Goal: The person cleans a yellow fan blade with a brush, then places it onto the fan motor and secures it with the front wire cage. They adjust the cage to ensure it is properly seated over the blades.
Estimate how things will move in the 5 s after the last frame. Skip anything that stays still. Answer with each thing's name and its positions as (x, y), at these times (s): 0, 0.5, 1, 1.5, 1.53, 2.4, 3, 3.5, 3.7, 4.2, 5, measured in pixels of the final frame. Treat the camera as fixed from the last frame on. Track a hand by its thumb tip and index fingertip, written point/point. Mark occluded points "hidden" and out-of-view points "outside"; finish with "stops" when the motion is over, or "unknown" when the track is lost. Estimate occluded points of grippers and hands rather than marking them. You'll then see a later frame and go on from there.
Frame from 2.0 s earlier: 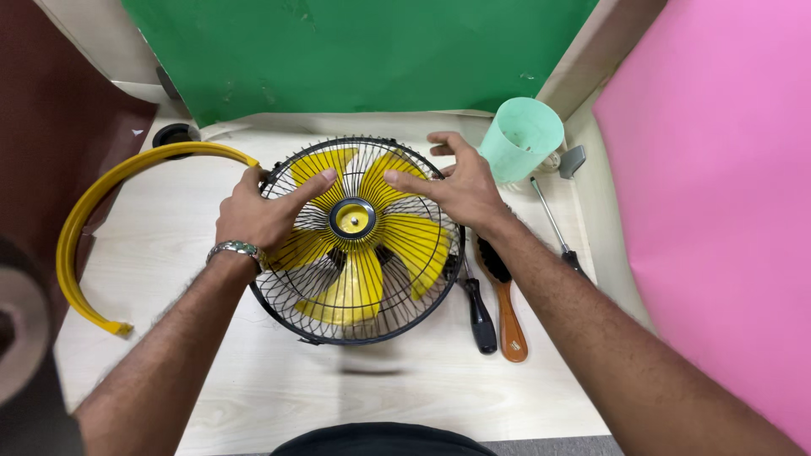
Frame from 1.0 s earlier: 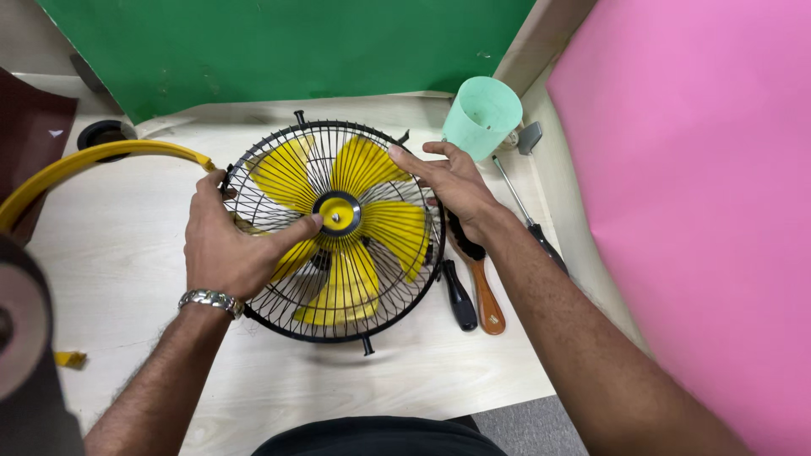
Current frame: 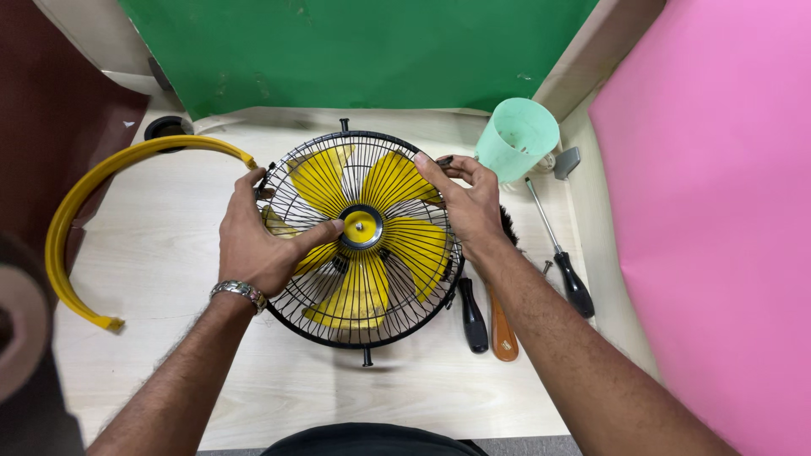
right hand: (420, 161)/(433, 168) (420, 161)/(447, 162) (416, 155)/(439, 168) (417, 154)/(442, 176) (417, 155)/(443, 177) (400, 160)/(448, 147) (417, 156)/(439, 165) (419, 148)/(438, 153) (419, 153)/(434, 143) (424, 158)/(429, 162) (444, 144)/(411, 183)

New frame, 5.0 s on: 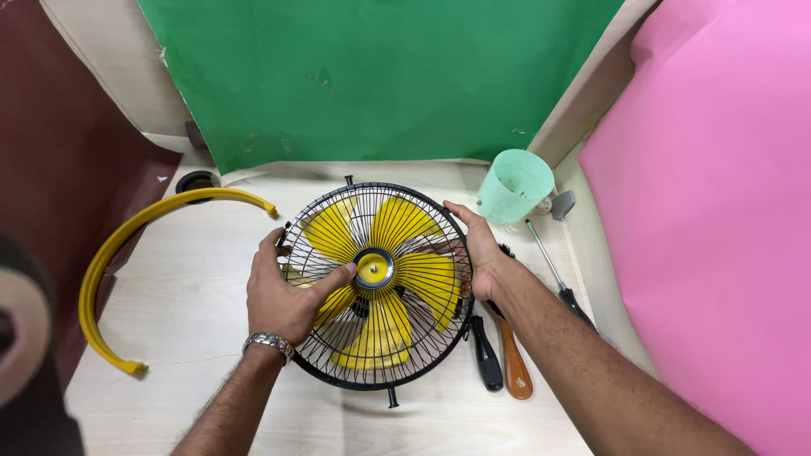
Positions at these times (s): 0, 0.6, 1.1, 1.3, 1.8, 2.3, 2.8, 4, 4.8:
left hand: (350, 270)/(279, 235) (353, 270)/(279, 236) (324, 281)/(258, 294) (317, 295)/(258, 311) (316, 302)/(259, 304) (317, 293)/(255, 294) (321, 285)/(257, 295) (317, 319)/(326, 337) (305, 312)/(283, 311)
right hand: (446, 200)/(417, 236) (447, 202)/(421, 242) (483, 262)/(453, 275) (483, 283)/(445, 291) (486, 265)/(434, 288) (471, 255)/(425, 266) (477, 261)/(433, 271) (492, 303)/(457, 301) (476, 331)/(421, 330)

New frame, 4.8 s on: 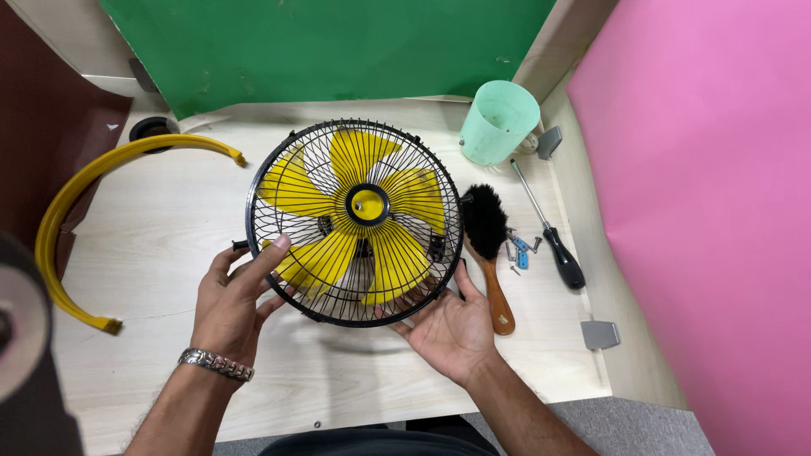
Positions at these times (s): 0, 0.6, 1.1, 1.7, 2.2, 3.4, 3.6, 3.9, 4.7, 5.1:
black wire fan cage with yellow blades: (355, 219) (350, 207) (349, 209) (346, 212) (356, 210) (341, 202) (338, 210) (355, 212) (351, 210) (349, 205)
yellow U-shaped fan bracket: (72, 185) (72, 185) (72, 185) (72, 185) (72, 185) (72, 185) (72, 185) (72, 185) (153, 160) (287, 175)
left hand: (278, 245)/(257, 247) (311, 260)/(275, 252) (307, 256)/(275, 253) (309, 241)/(270, 252) (272, 226)/(270, 248) (249, 213)/(235, 223) (231, 205)/(234, 220) (157, 248)/(108, 256) (157, 266)/(127, 248) (189, 255)/(222, 258)
right hand: (459, 260)/(404, 262) (465, 229)/(423, 218) (470, 213)/(411, 226) (464, 211)/(418, 213) (474, 200)/(429, 208) (469, 242)/(447, 253) (488, 248)/(473, 257) (465, 236)/(444, 245) (423, 228)/(403, 224) (425, 226)/(401, 218)

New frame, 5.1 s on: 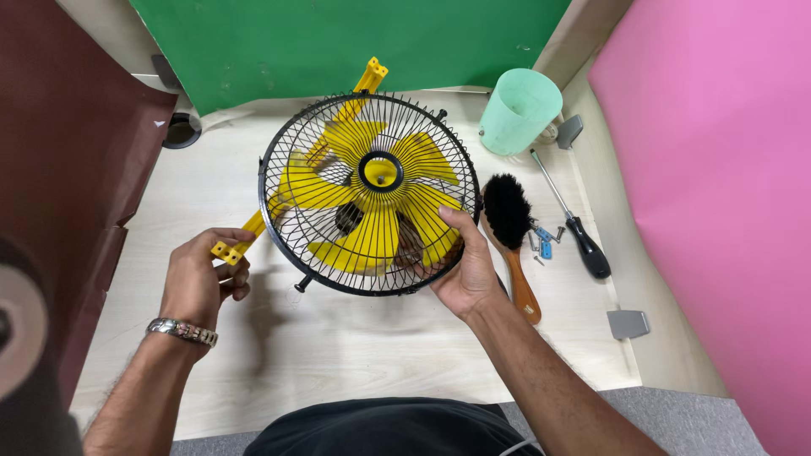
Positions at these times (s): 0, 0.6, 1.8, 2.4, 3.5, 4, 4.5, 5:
black wire fan cage with yellow blades: (370, 191) (369, 172) (411, 173) (423, 163) (384, 136) (369, 133) (350, 150) (349, 169)
yellow U-shaped fan bracket: (313, 158) (330, 193) (194, 162) stops
mint green plastic cup: (520, 111) (520, 111) (520, 111) (449, 80) (328, 206) (353, 219) (357, 223) (347, 218)
left hand: (220, 240)/(250, 243) (233, 218)/(265, 256) (289, 167)/(283, 161) (423, 81)/(429, 74) (338, 249)/(296, 192) (362, 264)/(321, 202) (366, 257)/(340, 220) (338, 255)/(339, 235)
right hand: (444, 208)/(420, 204) (452, 196)/(422, 192) (491, 205)/(462, 193) (519, 198)/(485, 184) (508, 159)/(456, 156) (485, 151)/(439, 138) (461, 161)/(418, 154) (455, 172)/(421, 170)

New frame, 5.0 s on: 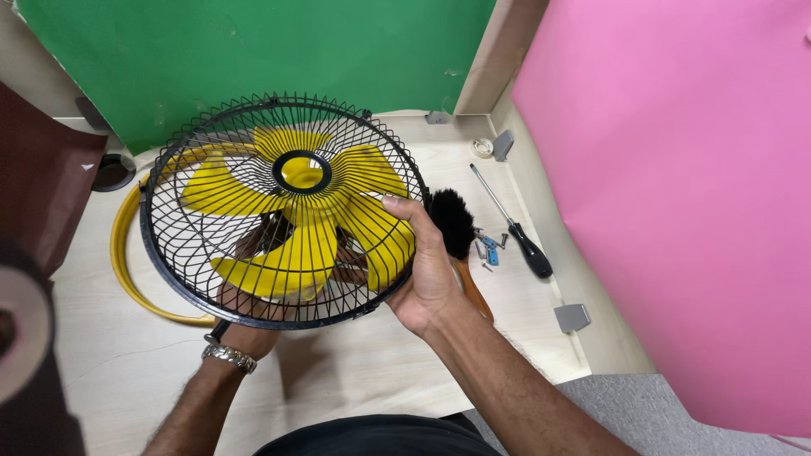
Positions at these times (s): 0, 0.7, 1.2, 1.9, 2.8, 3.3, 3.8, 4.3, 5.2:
black wire fan cage with yellow blades: (286, 206) (301, 221) (301, 223) (307, 232) (305, 231) (309, 226) (309, 220) stops
mint green plastic cup: (299, 253) (298, 249) (298, 251) (292, 249) (284, 255) (285, 210) stops
left hand: (291, 293)/(292, 272) (295, 292)/(279, 258) (294, 295)/(292, 281) (289, 299)/(293, 277) (286, 291)/(287, 265) (225, 257)/(247, 248) (233, 237)/(240, 227) (213, 218)/(245, 213) (208, 217)/(226, 228)
right hand: (390, 202)/(362, 201) (385, 213)/(361, 218) (380, 226)/(363, 240) (370, 274)/(357, 295) (382, 257)/(369, 272) (431, 234)/(406, 253) (402, 233)/(391, 243) (393, 242)/(383, 248) (409, 210)/(399, 222)

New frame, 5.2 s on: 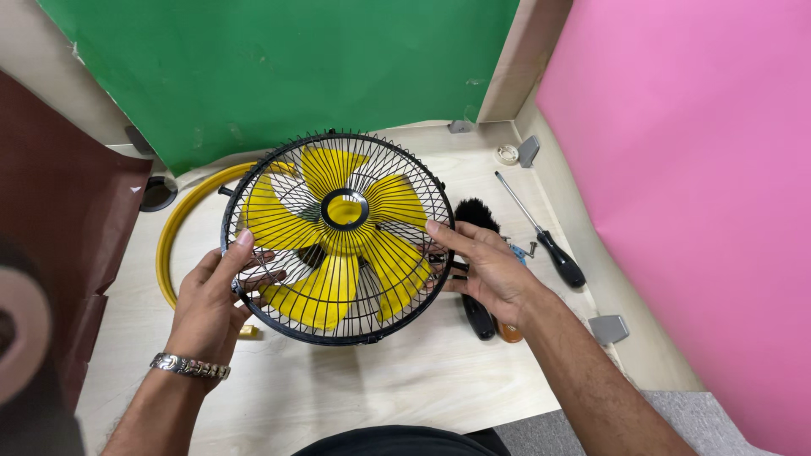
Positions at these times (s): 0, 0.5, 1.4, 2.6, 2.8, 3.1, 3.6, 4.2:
black wire fan cage with yellow blades: (338, 233) (337, 234) (332, 220) (330, 217) (327, 214) (325, 217) (326, 231) (320, 226)
yellow U-shaped fan bracket: (175, 219) (175, 219) (177, 213) (316, 238) (319, 237) (317, 238) (318, 245) (332, 241)
left hand: (241, 237)/(258, 245) (238, 241)/(260, 235) (247, 325)/(229, 307) (236, 221)/(229, 209) (235, 221)/(234, 204) (235, 227)/(236, 211) (210, 251)/(230, 225) (183, 223)/(229, 226)
right hand: (433, 224)/(424, 235) (429, 241)/(424, 234) (418, 211)/(401, 221) (424, 194)/(397, 206) (419, 184)/(393, 202) (417, 183)/(394, 198) (416, 185)/(400, 202) (417, 184)/(395, 195)

